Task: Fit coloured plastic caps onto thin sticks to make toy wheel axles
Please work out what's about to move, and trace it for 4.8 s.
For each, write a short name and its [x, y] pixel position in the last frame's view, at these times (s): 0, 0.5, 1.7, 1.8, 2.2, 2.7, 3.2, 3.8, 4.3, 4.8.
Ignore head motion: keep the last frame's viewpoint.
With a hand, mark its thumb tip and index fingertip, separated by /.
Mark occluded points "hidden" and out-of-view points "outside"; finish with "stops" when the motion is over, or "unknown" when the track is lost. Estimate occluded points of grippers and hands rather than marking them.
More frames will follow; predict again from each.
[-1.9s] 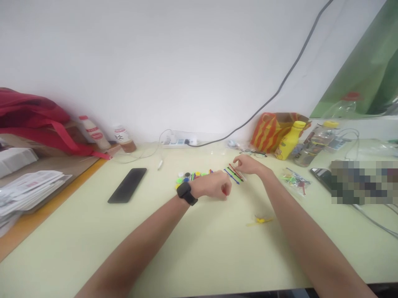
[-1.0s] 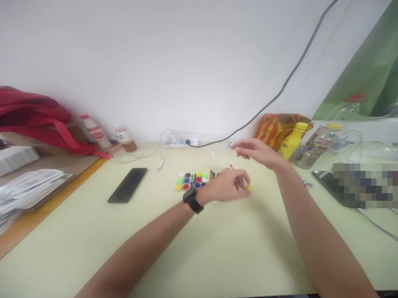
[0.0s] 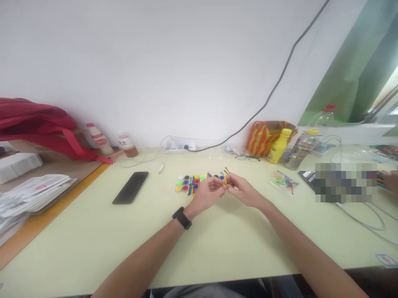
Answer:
yellow plastic cap: [225, 185] [228, 196] hidden hidden hidden [216, 194] stops
thin yellow stick: [226, 182] [242, 169] hidden hidden hidden hidden hidden hidden hidden hidden
bunch of coloured sticks: [229, 176] [229, 176] [229, 180] [230, 180] [227, 183] [224, 185] hidden hidden [219, 186] [219, 186]
left hand: [228, 188]/[224, 187] [228, 198]/[231, 196] [228, 190]/[229, 178] [228, 190]/[229, 178] [227, 189]/[228, 176] [214, 176]/[214, 163] [195, 180]/[195, 167] [199, 186]/[202, 175] [191, 180]/[193, 168] [192, 181]/[194, 172]
right hand: [225, 187]/[227, 189] [242, 174]/[237, 169] [234, 179]/[230, 178] [235, 179]/[230, 177] [230, 186]/[224, 186] [226, 187]/[222, 189] [212, 184]/[212, 172] [205, 187]/[200, 177] [217, 181]/[213, 169] unknown

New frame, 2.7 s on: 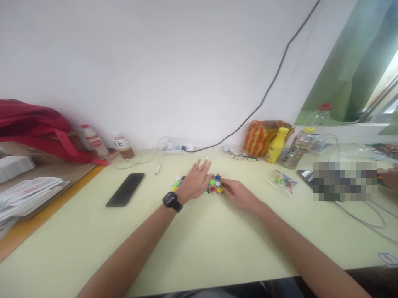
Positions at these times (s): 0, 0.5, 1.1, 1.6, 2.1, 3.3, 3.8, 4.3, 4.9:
clear plastic bag: [282, 181] [282, 181] [282, 181] [282, 181] hidden [251, 182] [250, 175] [259, 171] [272, 173]
left hand: [211, 176]/[212, 163] [192, 180]/[193, 168] [197, 186]/[200, 176] [188, 181]/[191, 168] [189, 182]/[191, 173] [185, 181]/[186, 174] [187, 182]/[190, 175] [187, 181]/[189, 175] [183, 178]/[186, 171]
right hand: [224, 187]/[220, 190] [210, 184]/[210, 172] [203, 188]/[198, 177] [215, 181]/[211, 169] unknown

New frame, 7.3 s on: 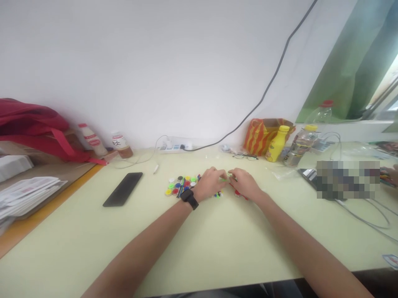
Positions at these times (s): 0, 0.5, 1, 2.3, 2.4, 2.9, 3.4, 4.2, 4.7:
black plastic cap: hidden hidden [239, 166] [231, 172] [226, 173] [225, 178] [225, 175] stops
thin black stick: hidden hidden [237, 161] [232, 168] [237, 164] [240, 172] [239, 177] hidden hidden
red plastic cap: [238, 192] [238, 192] [238, 192] [238, 192] [238, 192] [238, 192] [238, 192] [238, 192] [231, 171]
thin red stick: [234, 189] [234, 189] [234, 189] [234, 189] [234, 189] [234, 189] [234, 189] [233, 189] [233, 169]
left hand: [227, 182]/[226, 181] [225, 182]/[225, 180] [228, 177]/[233, 168] [231, 178]/[231, 176] [231, 177]/[233, 176] [230, 183]/[231, 185] [225, 182]/[233, 182] [225, 174]/[228, 172] [232, 174]/[236, 167]
right hand: [233, 178]/[228, 174] [240, 184]/[243, 186] [233, 168]/[236, 169] [234, 176]/[231, 175] [236, 174]/[233, 173] [242, 176]/[239, 173] [240, 177]/[238, 178] [237, 193]/[242, 195] [233, 174]/[232, 172]

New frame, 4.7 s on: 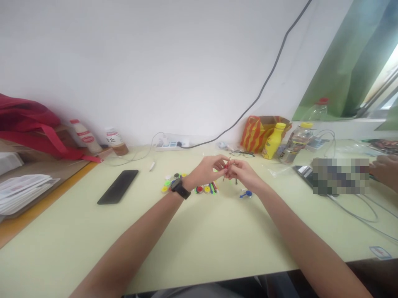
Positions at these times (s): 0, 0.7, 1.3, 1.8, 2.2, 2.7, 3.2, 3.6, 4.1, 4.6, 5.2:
red plastic cap: [227, 168] [219, 178] [219, 179] [219, 179] hidden hidden hidden hidden hidden hidden hidden
thin red stick: [228, 166] [235, 169] [232, 178] stops
yellow plastic cap: hidden hidden [248, 181] [246, 176] [239, 172] [227, 167] [227, 166] [224, 171] [224, 180] stops
thin yellow stick: hidden hidden [247, 178] [245, 178] [246, 171] [229, 169] [229, 171] [230, 167] [239, 173] stops
white plastic cap: hidden hidden hidden [252, 184] [252, 184] hidden hidden hidden hidden [252, 183] [224, 169]
thin white stick: hidden hidden hidden [246, 185] [246, 185] hidden hidden hidden hidden [247, 183] [228, 169]
left hand: [228, 172]/[232, 164] [221, 184]/[221, 184] [218, 186]/[219, 176] [221, 181]/[221, 173] [222, 180]/[222, 175] [230, 172]/[233, 163] [226, 168]/[231, 166] [227, 174]/[228, 172] [228, 186]/[227, 187] [226, 182]/[231, 175] [229, 175]/[232, 171]
right hand: [228, 171]/[227, 169] [235, 174]/[237, 178] [247, 174]/[252, 177] [244, 173]/[245, 169] [245, 165]/[245, 166] [225, 165]/[225, 164] [228, 165]/[224, 165] [229, 169]/[227, 169] [239, 173]/[239, 172] [254, 187]/[254, 186] [223, 172]/[228, 170]

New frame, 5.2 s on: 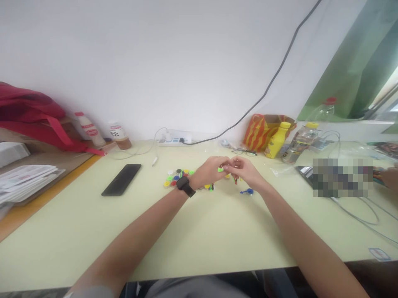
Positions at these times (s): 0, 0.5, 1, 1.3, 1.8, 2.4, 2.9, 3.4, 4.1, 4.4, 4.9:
thin black stick: [237, 172] [237, 172] [237, 172] [237, 172] [237, 172] [237, 172] [237, 172] [237, 172] [231, 177] [230, 177] hidden
white plastic cap: [226, 166] [228, 168] [226, 182] [222, 182] stops
thin white stick: [230, 166] [232, 169] [246, 172] [244, 177] [244, 177] [244, 177] [244, 177] [245, 178] [237, 182] [233, 184] hidden
blue plastic cap: [251, 191] [251, 191] [251, 191] [251, 191] [241, 171] [233, 175] [228, 186] [227, 181] stops
thin blue stick: [246, 192] [246, 192] [246, 192] [246, 192] [242, 176] [241, 158] [250, 175] [248, 178] hidden hidden hidden
left hand: [231, 172]/[234, 169] [233, 172]/[231, 170] [228, 191]/[227, 188] [222, 187]/[225, 185] [232, 174]/[234, 165] [235, 179]/[235, 178] [230, 190]/[229, 189] [229, 182]/[233, 174] [228, 175]/[229, 172] [204, 157]/[207, 154] [181, 175]/[183, 162]
right hand: [225, 169]/[231, 167] [232, 170]/[230, 169] [246, 171]/[246, 168] [243, 181]/[249, 182] [242, 178]/[243, 176] [243, 165]/[238, 164] [248, 173]/[248, 172] [243, 171]/[244, 173] [230, 175]/[228, 177] [231, 170]/[229, 169] [218, 181]/[214, 171]

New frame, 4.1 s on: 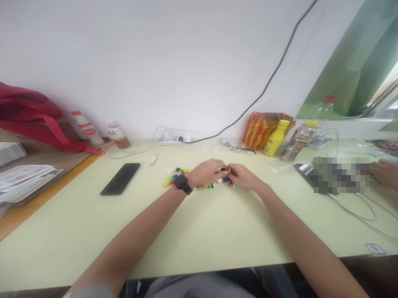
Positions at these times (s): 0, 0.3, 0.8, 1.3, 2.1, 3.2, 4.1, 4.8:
left hand: [228, 173]/[229, 170] [204, 155]/[206, 152] [180, 173]/[183, 160] [184, 178]/[187, 166] [184, 179]/[187, 167] [166, 171]/[171, 165] [136, 152]/[158, 154] [143, 156]/[156, 154]
right hand: [229, 173]/[228, 175] [230, 168]/[228, 167] [217, 179]/[214, 169] [219, 178]/[217, 167] [221, 176]/[219, 166] [236, 172]/[234, 166] [258, 154]/[238, 153] [255, 155]/[234, 155]

